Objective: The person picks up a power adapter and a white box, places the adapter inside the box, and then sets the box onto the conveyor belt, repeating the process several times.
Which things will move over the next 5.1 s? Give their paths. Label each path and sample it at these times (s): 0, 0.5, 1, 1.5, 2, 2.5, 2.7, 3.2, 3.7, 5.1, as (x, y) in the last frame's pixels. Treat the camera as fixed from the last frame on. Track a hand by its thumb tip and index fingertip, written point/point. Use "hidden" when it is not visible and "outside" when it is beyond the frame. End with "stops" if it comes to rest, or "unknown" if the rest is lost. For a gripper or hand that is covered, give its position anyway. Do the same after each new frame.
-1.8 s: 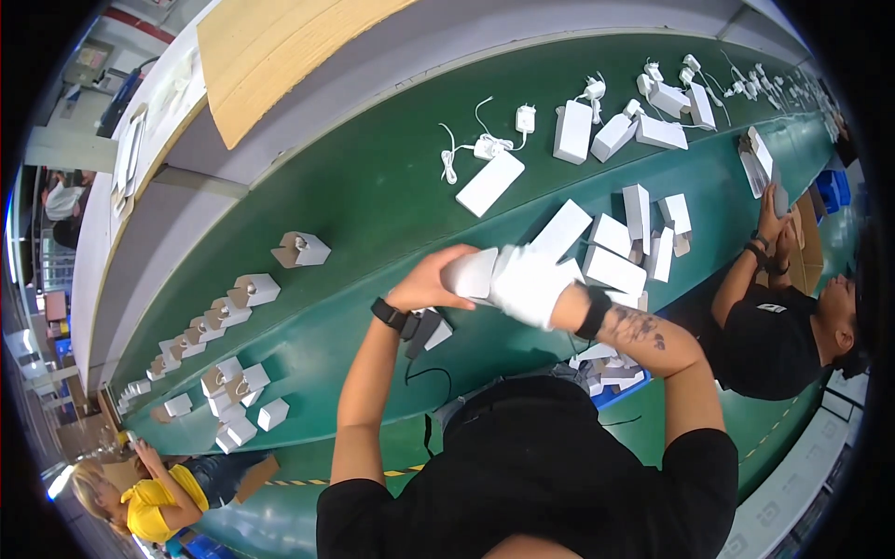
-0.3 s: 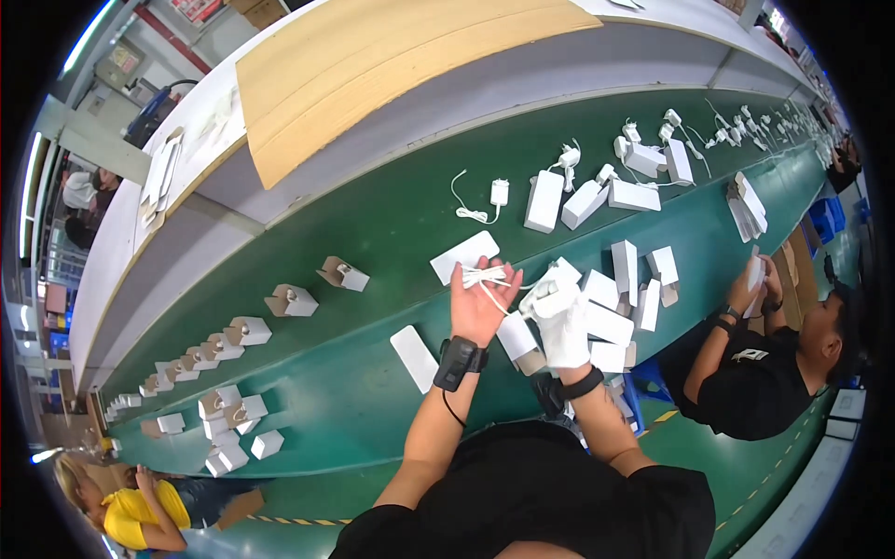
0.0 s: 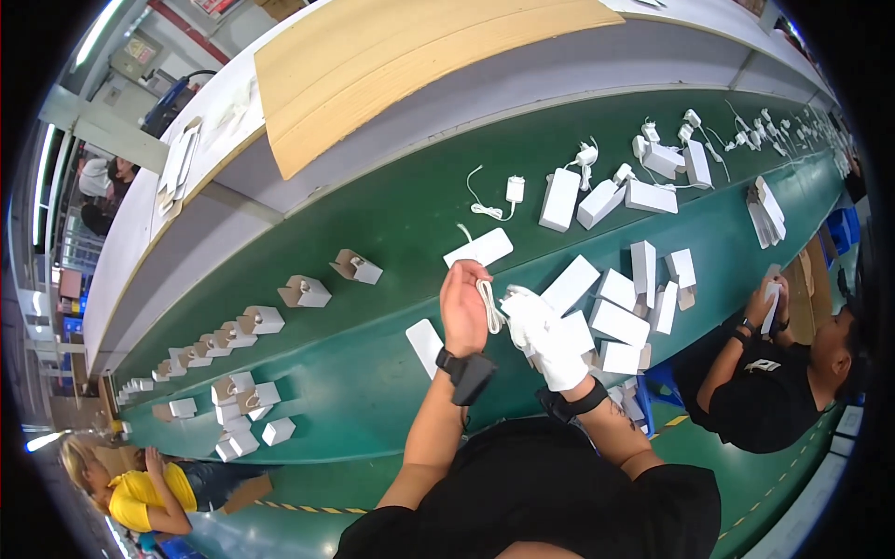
white cardboard box: (480, 250) (482, 247) (494, 279) (500, 285) (417, 249) stops
white cardboard box: (559, 198) (559, 198) (559, 198) (559, 198) (559, 198) (559, 198) (559, 198) (542, 210) (529, 258) (459, 239)
white power adapter with cable: (519, 303) (560, 267) (529, 275) (506, 280) (416, 248) stops
white power adapter with cable: (515, 190) (515, 190) (515, 190) (515, 190) (485, 203) (525, 269) (561, 280) (624, 223) (622, 252) (459, 234)
white power adapter with cable: (586, 157) (586, 157) (586, 157) (586, 157) (586, 157) (586, 157) (586, 157) (586, 157) (586, 157) (564, 156)
left hand: (449, 268)/(474, 268) (496, 255)/(498, 237) (489, 308)/(502, 259) (508, 311)/(505, 267) (438, 263)/(413, 236) (489, 257)/(520, 254) (527, 240)/(554, 234) (549, 236)/(528, 213) (517, 282)/(527, 240) (498, 250)/(479, 237)
right hand: (526, 310)/(513, 301) (564, 276)/(560, 270) (540, 284)/(534, 270) (505, 295)/(499, 280) (495, 207)/(503, 196) (530, 261)/(527, 246) (561, 282)/(566, 262) (630, 248)/(602, 238) (645, 258)/(589, 259) (571, 166)/(568, 152)

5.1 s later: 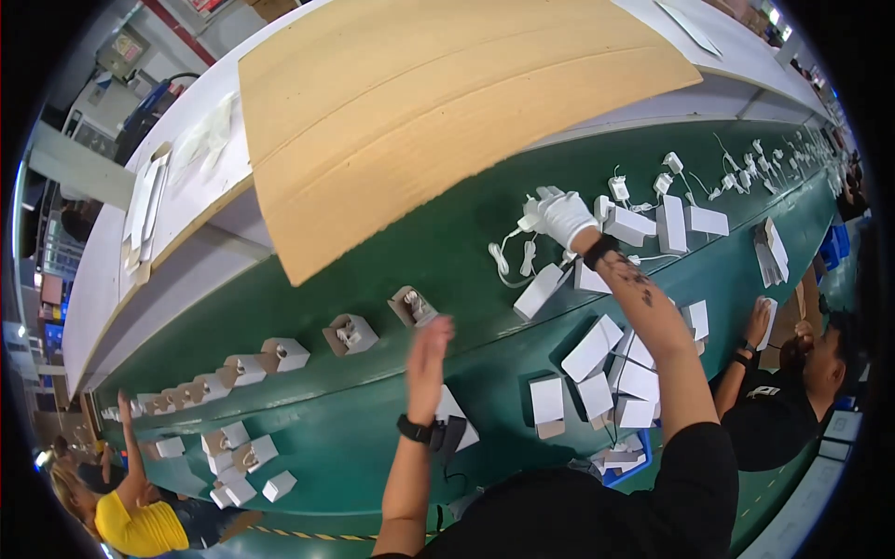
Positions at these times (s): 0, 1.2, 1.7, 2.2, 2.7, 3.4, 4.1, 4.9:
white cardboard box: (540, 291) (522, 293) (547, 326) (552, 358) (453, 300) (460, 306) stops
white power adapter with cable: (534, 217) (630, 351) (619, 355) (578, 354) (446, 303) (457, 306) stops
white power adapter with cable: (584, 251) (584, 251) (584, 251) (584, 251) (566, 252) (651, 358) (644, 390) (661, 314)
left hand: (448, 339)/(430, 313) (516, 285)/(501, 281) (522, 336)/(534, 303) (541, 376)/(547, 338) (474, 314)/(443, 285) (527, 297)/(547, 288) (592, 340)/(589, 333) (609, 299)/(613, 289)
right hand: (542, 220)/(540, 203) (647, 364)/(617, 341) (638, 346)/(599, 349) (589, 364)/(583, 349) (560, 245)/(556, 234) (630, 373)/(600, 359) (612, 407)/(608, 390) (616, 343)/(618, 330)

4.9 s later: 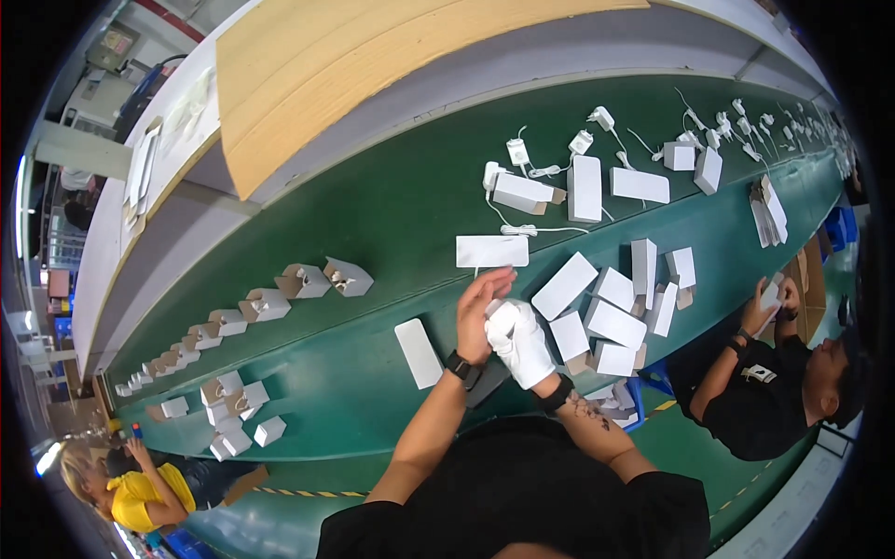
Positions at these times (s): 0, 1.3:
white cardboard box: (492, 252) (502, 288)
white power adapter with cable: (501, 321) (533, 280)
left hand: (479, 282)/(494, 269) (513, 323)/(503, 268)
right hand: (487, 331)/(495, 316) (527, 305)/(539, 295)

